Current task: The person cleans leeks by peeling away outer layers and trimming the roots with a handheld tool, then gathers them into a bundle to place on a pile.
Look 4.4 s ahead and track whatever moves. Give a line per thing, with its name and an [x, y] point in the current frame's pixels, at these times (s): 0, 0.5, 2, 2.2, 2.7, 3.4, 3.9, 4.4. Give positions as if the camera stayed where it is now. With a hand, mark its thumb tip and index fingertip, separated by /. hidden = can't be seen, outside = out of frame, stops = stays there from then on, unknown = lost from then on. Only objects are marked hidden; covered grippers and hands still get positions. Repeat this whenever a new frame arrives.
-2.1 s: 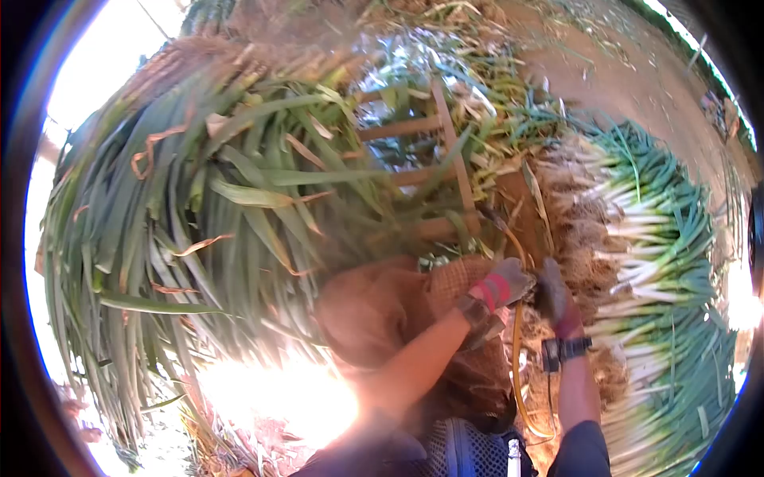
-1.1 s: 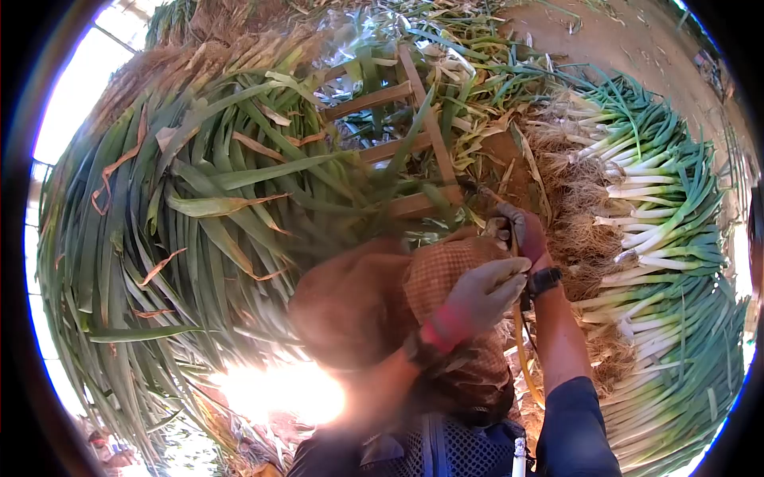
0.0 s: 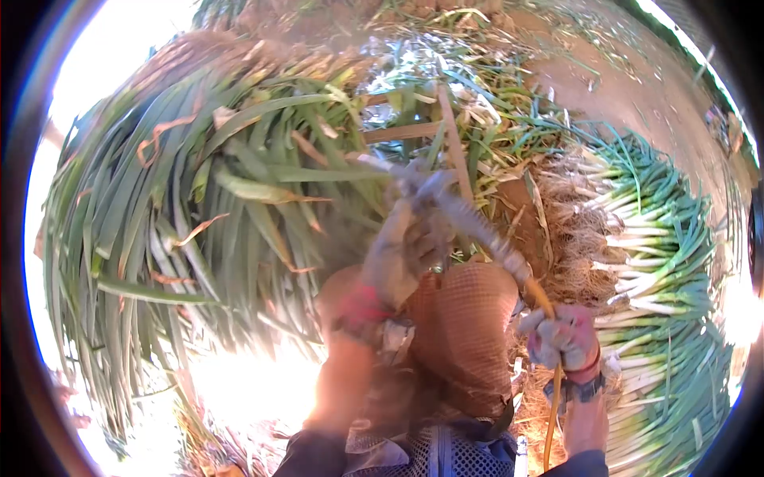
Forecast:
metal air gun with orange hose: [424, 191] [385, 256] [580, 265] [583, 248] [468, 125] [436, 76] [445, 84] [450, 71]
left hand: [407, 205]/[429, 203] [334, 243]/[378, 218] [354, 363]/[361, 364] [375, 382]/[376, 383] [410, 302]/[409, 306] [391, 290]/[393, 293] [373, 331]/[364, 334] [272, 225]/[201, 202]
right hand: [554, 316]/[529, 322] [470, 347]/[477, 328] [578, 299]/[543, 272] [581, 290]/[549, 264] [472, 150]/[448, 149] [444, 84]/[429, 92] [450, 88]/[436, 97] [455, 82]/[444, 89]

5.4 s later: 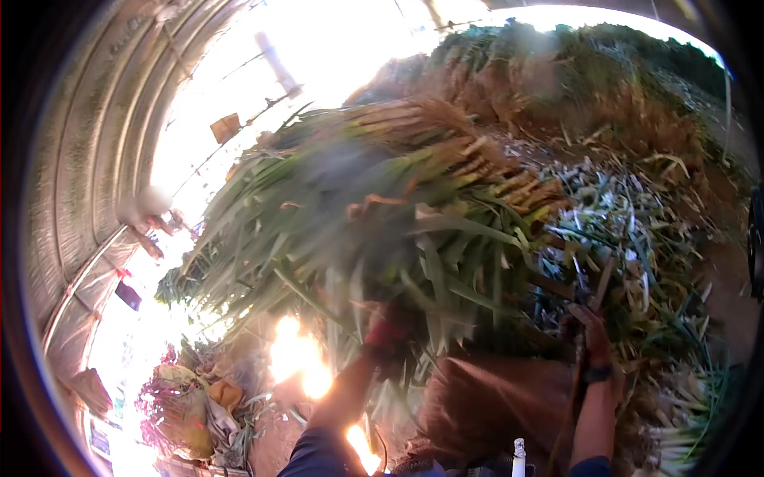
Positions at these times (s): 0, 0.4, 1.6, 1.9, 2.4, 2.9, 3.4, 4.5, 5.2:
metal air gun with orange hose: [581, 296] [585, 295] [575, 338] [562, 341] [547, 346] [541, 312] [553, 266] [577, 375] [539, 346]
bunch of unpeeled leeks: [442, 256] [465, 301] [482, 315] [482, 292] stops
leek: hidden hidden hidden hidden [533, 280] [524, 279] [524, 281] [537, 358] [545, 365]
left hand: [410, 315]/[404, 307] [412, 406]/[398, 398] [492, 427]/[487, 416] [556, 345]/[549, 341] [516, 315]/[517, 286] [514, 319]/[506, 283] [516, 319]/[506, 284] [533, 391]/[540, 369] [520, 304]/[508, 292]
right hand: [577, 303]/[571, 305] [581, 304]/[572, 305] [562, 359]/[569, 342] [549, 369]/[568, 343] [538, 378]/[563, 341] [533, 333]/[553, 304] [544, 281]/[562, 260] [561, 409]/[587, 374] [528, 371]/[552, 337]

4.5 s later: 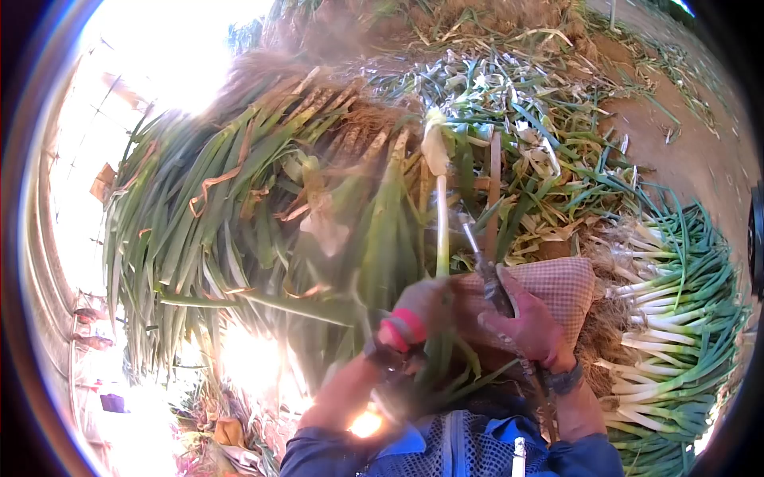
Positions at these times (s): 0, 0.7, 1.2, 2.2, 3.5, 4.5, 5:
metal air gun with orange hose: [487, 272] [427, 255] [420, 260] [418, 166] [495, 240] [415, 171] [433, 228]
leek: hidden [393, 197] [394, 214] [392, 199] [516, 252] [455, 260] [455, 260]
leek: hidden hidden hidden hidden [407, 222] [403, 202] [406, 213]
left hand: [450, 303]/[448, 276] [396, 216]/[381, 209] [404, 235]/[380, 213] [406, 236]/[388, 216] [495, 296]/[494, 286] [414, 235]/[398, 229] [419, 237]/[397, 237]
right hand: [484, 317]/[502, 266] [425, 287]/[440, 239] [422, 291]/[435, 246] [415, 185]/[428, 161] [492, 272]/[509, 231] [416, 188]/[419, 165] [440, 256]/[444, 222]

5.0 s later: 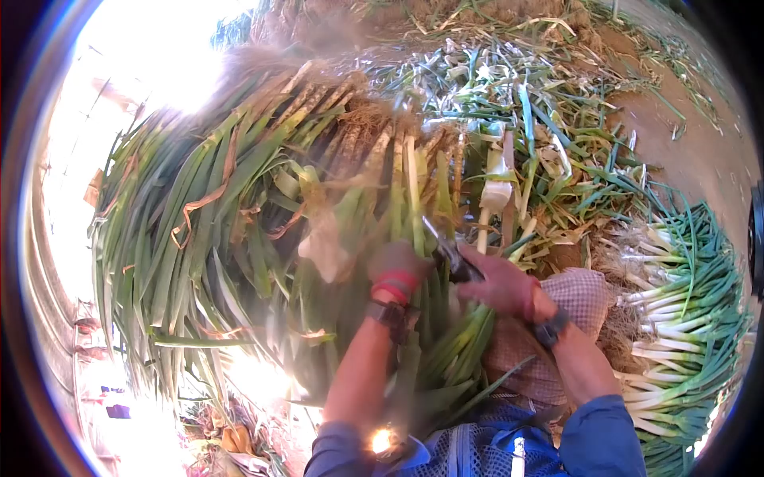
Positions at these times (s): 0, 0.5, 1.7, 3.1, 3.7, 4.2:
metal air gun with orange hose: [451, 253] [494, 287] [465, 222] [483, 274] [484, 280] [475, 279]
leek: [418, 233] [470, 285] [483, 296] [483, 296] hidden hidden
leek: hidden hidden [446, 236] [460, 274] [472, 288] [471, 300]
left hand: [433, 260]/[408, 259] [473, 319]/[451, 308] [451, 270]/[446, 262] [456, 293]/[456, 299] [471, 313]/[480, 291] [473, 339]/[468, 322]
right hand: [460, 287]/[462, 245] [494, 330]/[505, 281] [473, 243]/[476, 222] [488, 302]/[493, 265] [492, 311]/[495, 269] [482, 310]/[479, 268]

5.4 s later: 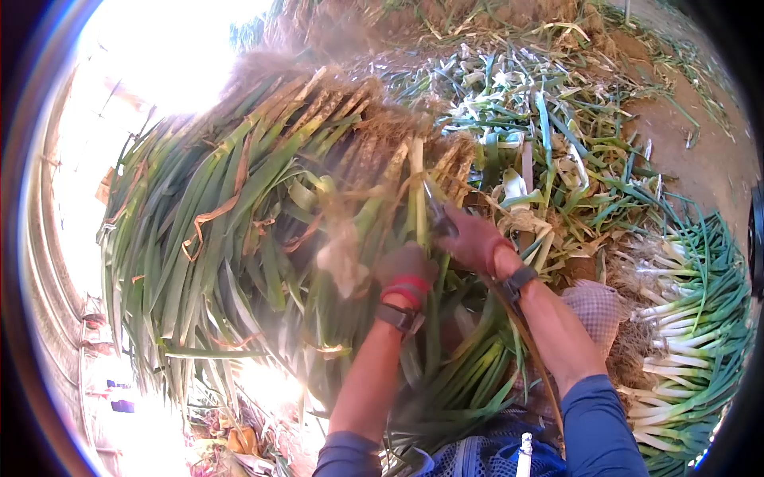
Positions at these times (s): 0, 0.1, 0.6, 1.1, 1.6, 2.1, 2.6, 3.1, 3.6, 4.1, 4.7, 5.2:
metal air gun with orange hose: [437, 215] [449, 240] [511, 301] [500, 276] [444, 276] [434, 259] [470, 220] [492, 324] [511, 299] [500, 286] [522, 136] [488, 301]
leek: [420, 227] [426, 238] [492, 300] [466, 300] stops
thick leek: [370, 209] [370, 209] [370, 209] [370, 209] [364, 235] [375, 231] [412, 241] [436, 271] [455, 293] [492, 319] [491, 323] [488, 309]
left hand: [434, 259]/[412, 258] [440, 268]/[417, 269] [498, 339]/[475, 330] [435, 289]/[427, 282] [358, 252]/[340, 225] [367, 250]/[347, 227] [398, 269]/[380, 250] [426, 299]/[403, 285] [449, 317]/[432, 307] [492, 368]/[480, 362] [497, 372]/[487, 357] [458, 271]/[415, 231]
right hand: [440, 237]/[447, 206] [454, 267]/[461, 229] [520, 335]/[529, 283] [493, 302]/[513, 260] [436, 318]/[451, 269] [427, 284]/[440, 251] [465, 231]/[470, 212] [495, 363]/[505, 314] [511, 336]/[524, 291] [506, 313]/[517, 271] [516, 146]/[524, 135] [490, 328]/[497, 291]

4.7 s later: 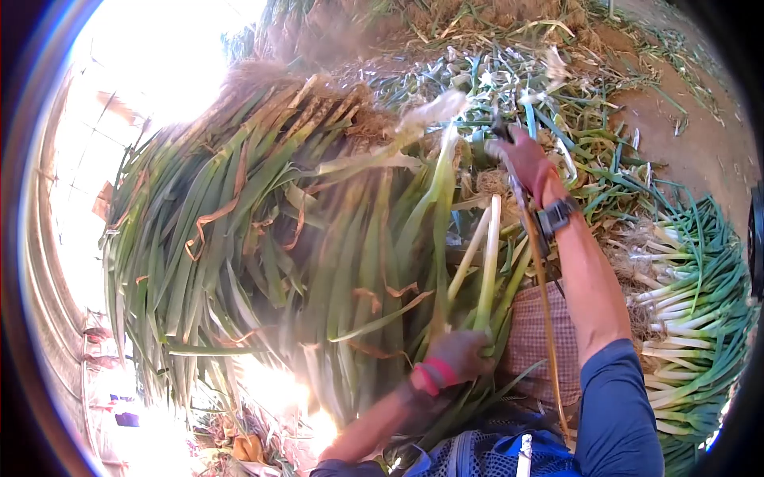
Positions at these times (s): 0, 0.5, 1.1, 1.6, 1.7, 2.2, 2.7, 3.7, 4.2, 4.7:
metal air gun with orange hose: [501, 129] [478, 287] [487, 288] [495, 291] [500, 286] [476, 294] [461, 232] [475, 239] [470, 269] [467, 240]
thin leek: hidden hidden hidden [465, 222] [465, 222] [465, 222] [440, 244] [446, 261] stops
left hand: [492, 356]/[482, 343] [449, 261]/[406, 225] [422, 235]/[410, 231] [445, 269]/[428, 266] [442, 263]/[431, 262] [406, 167]/[414, 169] [440, 278]/[430, 260] [442, 297]/[430, 277] [437, 298]/[427, 280] [435, 306]/[428, 299]
right hand: [496, 138]/[504, 128] [481, 312]/[486, 278] [492, 315]/[499, 277] [499, 319]/[505, 281] [503, 314]/[510, 275] [485, 321]/[487, 284] [467, 250]/[473, 229] [477, 259]/[484, 240] [472, 296]/[478, 267] [468, 259]/[474, 238]

